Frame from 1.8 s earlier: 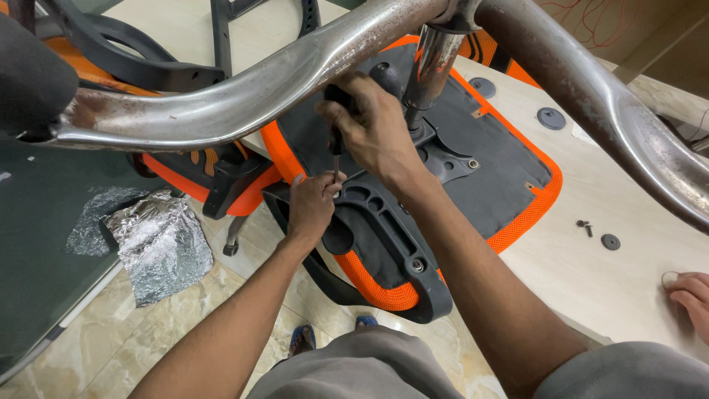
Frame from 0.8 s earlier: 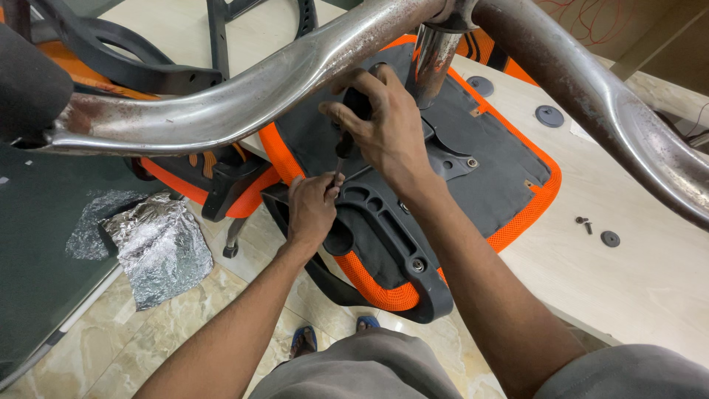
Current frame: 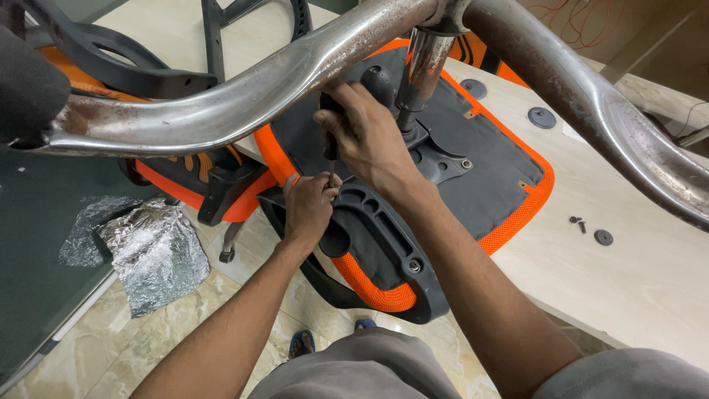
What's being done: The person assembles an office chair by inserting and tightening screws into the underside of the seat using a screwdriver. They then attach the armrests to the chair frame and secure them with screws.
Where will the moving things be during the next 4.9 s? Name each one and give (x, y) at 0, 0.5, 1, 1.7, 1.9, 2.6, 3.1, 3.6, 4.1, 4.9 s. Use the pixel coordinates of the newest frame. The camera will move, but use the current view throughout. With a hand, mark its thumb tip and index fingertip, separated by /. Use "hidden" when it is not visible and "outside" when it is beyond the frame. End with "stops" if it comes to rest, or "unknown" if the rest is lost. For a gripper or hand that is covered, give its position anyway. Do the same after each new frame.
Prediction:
left hand: (339, 186)/(338, 189) (335, 184)/(336, 181) (339, 189)/(336, 184) (337, 187)/(336, 183) (334, 186)/(336, 179) (334, 184)/(332, 183) (311, 186)/(325, 174) (313, 197)/(327, 168) (321, 187)/(331, 167) (339, 185)/(341, 183)
right hand: (317, 115)/(324, 87) (317, 116)/(330, 79) (322, 112)/(340, 84) (320, 106)/(326, 70) (321, 106)/(342, 81) (320, 106)/(320, 82) (330, 100)/(332, 77) (321, 109)/(331, 82) (309, 106)/(332, 90) (322, 109)/(344, 94)

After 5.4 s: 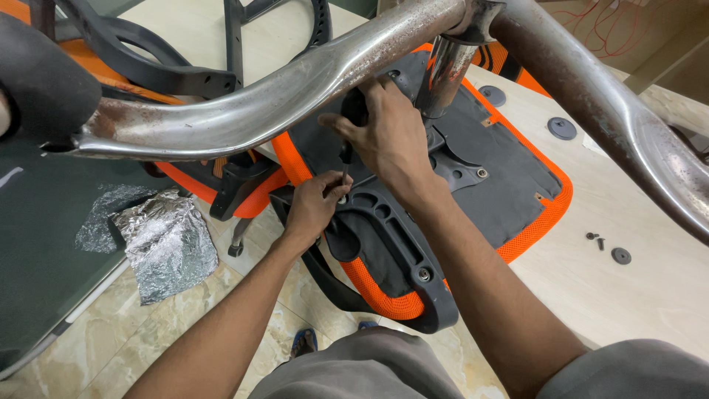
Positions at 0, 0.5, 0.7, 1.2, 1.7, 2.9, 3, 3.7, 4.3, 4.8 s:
right hand: (330, 123)/(357, 92) (329, 116)/(354, 79) (335, 116)/(343, 99) (334, 118)/(339, 110) (346, 118)/(359, 99) (340, 117)/(344, 95) (333, 118)/(354, 93) (327, 123)/(335, 95) (339, 97)/(346, 79) (327, 115)/(331, 93)

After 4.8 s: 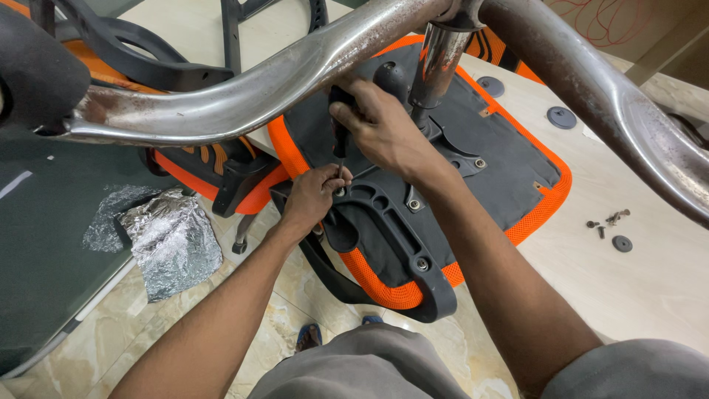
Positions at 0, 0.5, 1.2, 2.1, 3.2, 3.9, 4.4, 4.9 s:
right hand: (329, 107)/(333, 84) (328, 107)/(341, 84) (327, 103)/(344, 73) (329, 100)/(359, 67) (336, 100)/(344, 74) (331, 103)/(355, 70) stops

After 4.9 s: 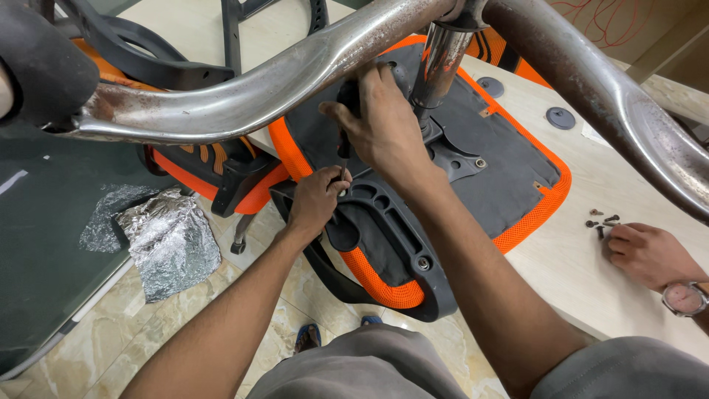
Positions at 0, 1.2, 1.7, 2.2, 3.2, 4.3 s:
right hand: (325, 106)/(350, 74) (329, 108)/(337, 81) (331, 110)/(334, 84) (337, 113)/(336, 86) (329, 114)/(343, 89) (330, 116)/(363, 85)

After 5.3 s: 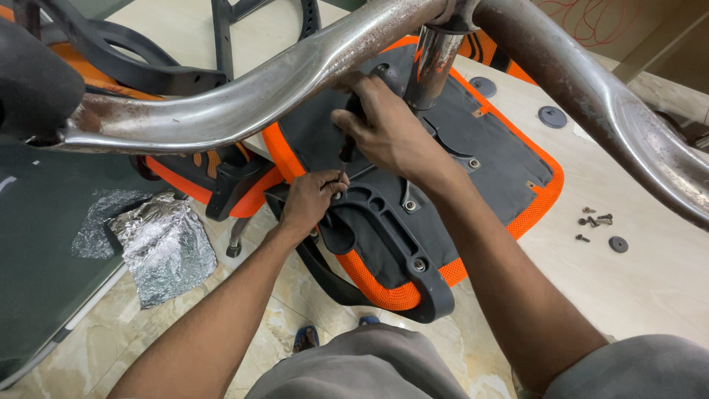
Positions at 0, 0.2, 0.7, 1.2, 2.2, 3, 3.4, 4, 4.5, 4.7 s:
right hand: (332, 115)/(342, 83) (333, 124)/(356, 100) (329, 124)/(361, 96) (320, 114)/(337, 74) (329, 113)/(337, 91) (329, 118)/(352, 103) (325, 121)/(357, 97) (332, 120)/(337, 85) (331, 122)/(348, 100) (323, 120)/(329, 95)

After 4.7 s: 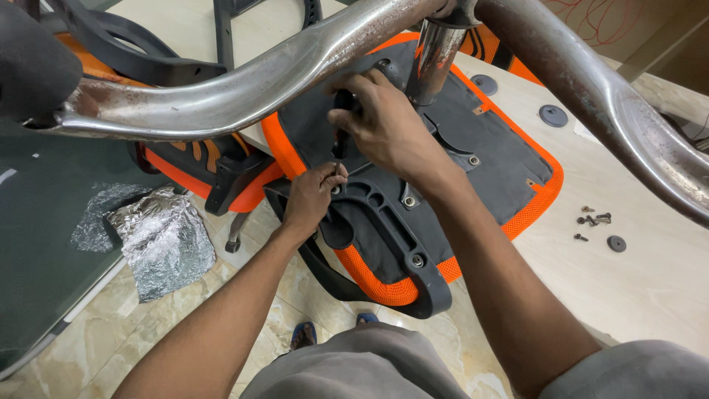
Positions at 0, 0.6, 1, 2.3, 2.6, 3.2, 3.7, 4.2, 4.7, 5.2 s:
right hand: (328, 116)/(333, 91) (338, 116)/(357, 86) (333, 121)/(358, 99) (335, 114)/(367, 95) (337, 117)/(352, 93) (322, 119)/(353, 94) (326, 117)/(351, 85) (328, 120)/(336, 93) (333, 116)/(330, 92) (328, 118)/(330, 94)

